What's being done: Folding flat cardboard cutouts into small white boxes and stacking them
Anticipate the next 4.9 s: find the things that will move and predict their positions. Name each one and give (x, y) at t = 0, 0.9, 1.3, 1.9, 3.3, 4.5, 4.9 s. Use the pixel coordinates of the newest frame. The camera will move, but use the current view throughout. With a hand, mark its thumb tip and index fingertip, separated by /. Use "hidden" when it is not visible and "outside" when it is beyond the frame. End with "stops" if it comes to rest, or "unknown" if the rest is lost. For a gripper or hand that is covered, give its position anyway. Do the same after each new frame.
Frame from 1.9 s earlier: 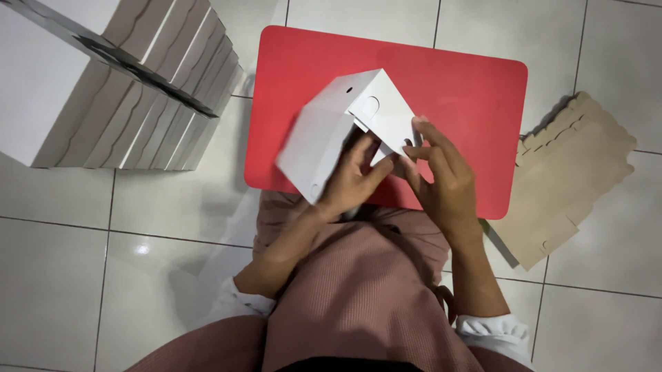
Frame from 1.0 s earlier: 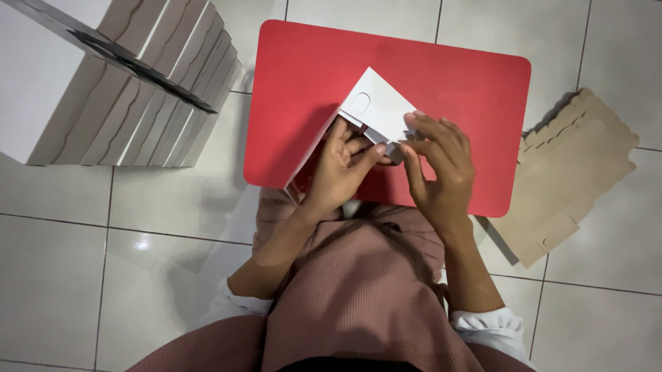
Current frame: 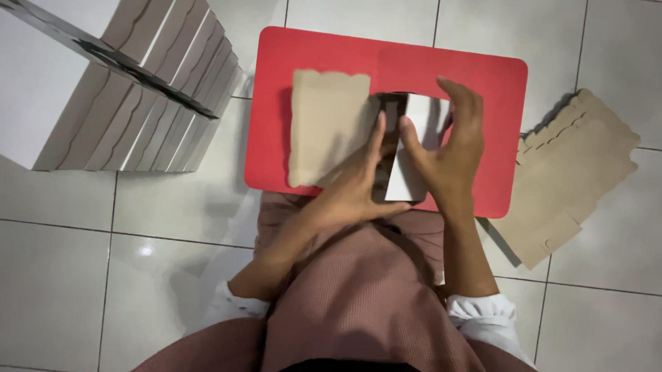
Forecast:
white cardboard box with scalloped lid: (385, 139) (368, 124) (368, 120) (373, 120) (377, 123) (383, 136) (367, 136)
left hand: (407, 206)/(387, 120) (372, 140)/(385, 128) (381, 159)/(398, 143) (385, 141)/(384, 129) (390, 145)/(394, 127) (398, 186)/(389, 137) (383, 166)/(379, 154)
right hand: (400, 119)/(439, 79) (410, 158)/(420, 160) (397, 154)/(423, 145) (423, 145)/(427, 143) (411, 145)/(416, 148) (399, 143)/(455, 98) (400, 162)/(428, 117)

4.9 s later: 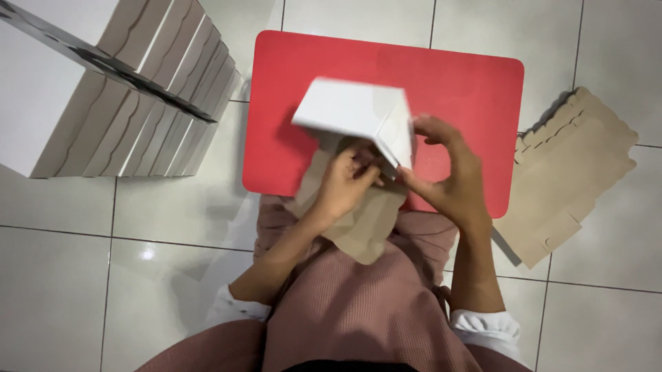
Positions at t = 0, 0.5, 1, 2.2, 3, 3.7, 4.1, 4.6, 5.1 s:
white cardboard box with scalloped lid: (362, 139) (356, 129) (351, 119) (356, 119) (352, 116) (403, 113) (412, 129) (414, 139) (415, 140)
left hand: (378, 169)/(374, 157) (380, 151)/(379, 136) (380, 148)/(372, 125) (382, 142)/(378, 135) (381, 146)/(380, 131) (405, 115)/(406, 88) (375, 159)/(378, 157) (380, 165)/(391, 157) (378, 189)/(394, 147)
right hand: (394, 165)/(422, 119) (407, 144)/(410, 141) (402, 132)/(403, 128) (401, 138)/(400, 136) (377, 151)/(390, 144) (374, 192)/(379, 187) (414, 172)/(415, 172) (406, 175)/(411, 179) (401, 162)/(405, 164)

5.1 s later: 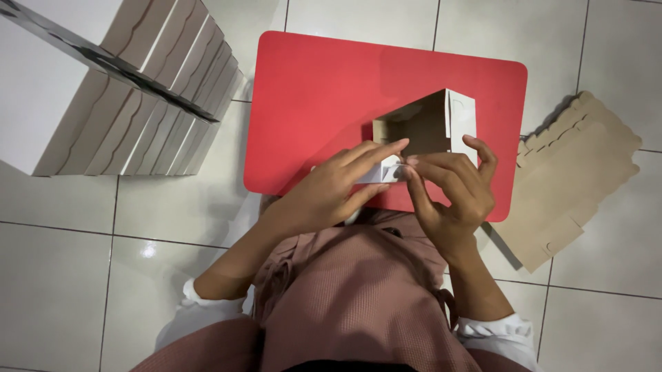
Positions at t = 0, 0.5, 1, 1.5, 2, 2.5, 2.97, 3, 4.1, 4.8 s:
white cardboard box with scalloped lid: (422, 139) (421, 139) (419, 136) (420, 136) (412, 139) (392, 168) (397, 157) (395, 157) (385, 119) (374, 115)
left hand: (383, 188)/(400, 145) (378, 192)/(396, 147) (381, 190)/(407, 146) (382, 186)/(415, 154) (381, 199)/(403, 126) (339, 216)/(336, 190) (361, 193)/(365, 173) (362, 190)/(367, 169) (398, 151)/(395, 143) (397, 152)/(397, 147)
right hand: (406, 162)/(411, 163) (401, 164)/(405, 171) (407, 167)/(412, 170) (408, 167)/(412, 172) (407, 181)/(414, 152) (466, 136)/(473, 122) (461, 99)/(452, 85) (458, 101)/(450, 86) (407, 161)/(414, 164) (405, 154)/(410, 159)

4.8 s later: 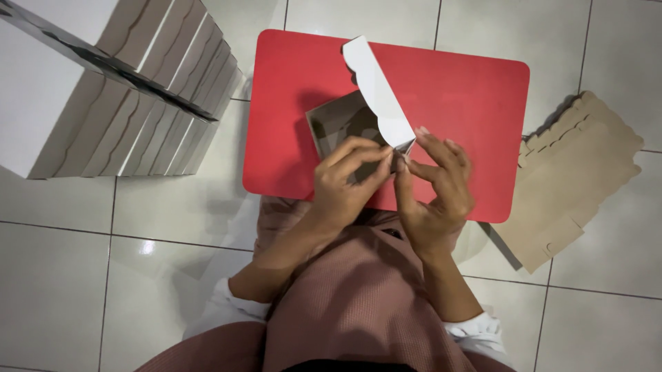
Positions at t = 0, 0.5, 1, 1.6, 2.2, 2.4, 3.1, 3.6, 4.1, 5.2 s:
white cardboard box with scalloped lid: (367, 119) (368, 119) (365, 117) (362, 118) (372, 152) (371, 148) (381, 128) (398, 133) (398, 129) (374, 126)
left hand: (392, 155)/(392, 151) (391, 154)/(389, 153) (387, 154)/(387, 150) (390, 171)/(406, 150) (332, 132)/(364, 75) (332, 118)/(370, 75) (306, 107)/(322, 66) (345, 142)/(356, 84) (371, 162)/(378, 111) (350, 175)/(328, 135)
right hand: (400, 157)/(405, 162) (394, 159)/(400, 162) (391, 160)/(398, 157) (398, 153)/(414, 155) (422, 103)/(430, 95) (413, 123)/(428, 89) (412, 214)/(477, 152) (376, 207)/(399, 166) (383, 186)/(388, 153) (415, 135)/(422, 122)

